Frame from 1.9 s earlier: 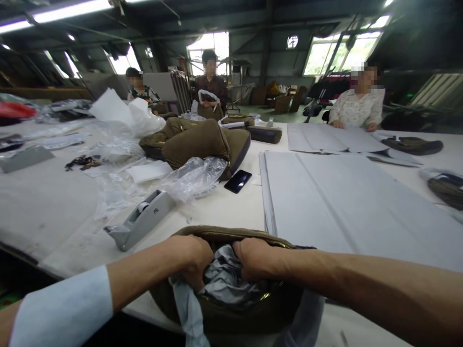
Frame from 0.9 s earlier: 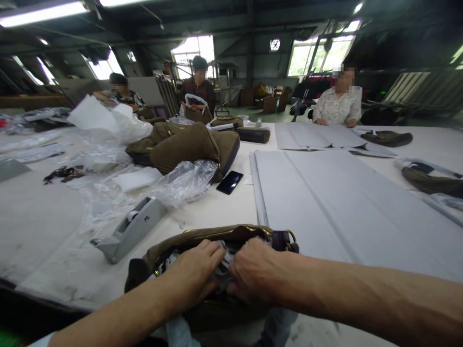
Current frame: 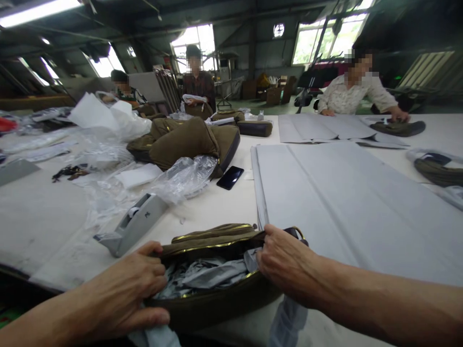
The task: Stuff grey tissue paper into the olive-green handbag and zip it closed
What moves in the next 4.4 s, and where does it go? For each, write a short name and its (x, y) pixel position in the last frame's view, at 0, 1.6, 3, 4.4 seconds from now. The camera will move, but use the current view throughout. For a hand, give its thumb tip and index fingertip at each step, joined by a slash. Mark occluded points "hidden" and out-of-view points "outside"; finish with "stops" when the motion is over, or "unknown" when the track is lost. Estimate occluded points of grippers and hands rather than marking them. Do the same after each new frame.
olive-green handbag with wrapped handle: (213, 278) (207, 263) (196, 226) (203, 282)
left hand: (168, 304)/(156, 307) (138, 274)/(132, 250) (132, 252)/(133, 236) (133, 337)/(149, 302)
right hand: (273, 270)/(274, 272) (141, 270)/(145, 271) (231, 179)/(233, 177) (251, 249)/(248, 235)

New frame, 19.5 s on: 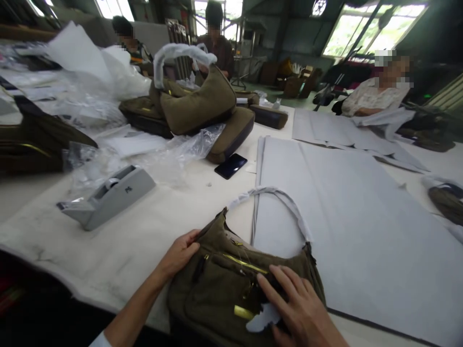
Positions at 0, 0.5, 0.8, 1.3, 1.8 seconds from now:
olive-green handbag with wrapped handle: (242, 294) (238, 288) (234, 282) (173, 261) (174, 246)
coiled black strap with white tag: (271, 297) (255, 213) (241, 215) (209, 213) (209, 213)
left hand: (202, 245)/(212, 234) (228, 252)/(230, 249) (209, 250)/(221, 253) (152, 224)/(159, 230) (160, 215)/(165, 216)
right hand: (284, 315)/(259, 274) (255, 223)/(249, 203) (237, 229)/(234, 209) (237, 219)/(244, 207) (249, 221)/(253, 207)

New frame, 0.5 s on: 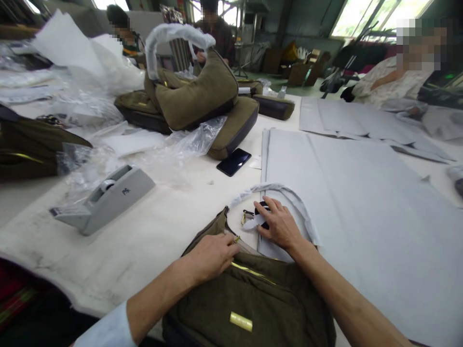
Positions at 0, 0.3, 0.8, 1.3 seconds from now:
olive-green handbag with wrapped handle: (246, 299) (241, 296) (171, 275) (173, 255)
coiled black strap with white tag: (262, 214) (247, 216) (212, 214) (212, 214)
left hand: (233, 258)/(236, 254) (212, 259)/(226, 262) (147, 234)/(155, 240) (157, 220)/(163, 222)
right hand: (262, 224)/(255, 203) (243, 231)/(238, 209) (242, 221)/(250, 206) (255, 223)/(259, 207)

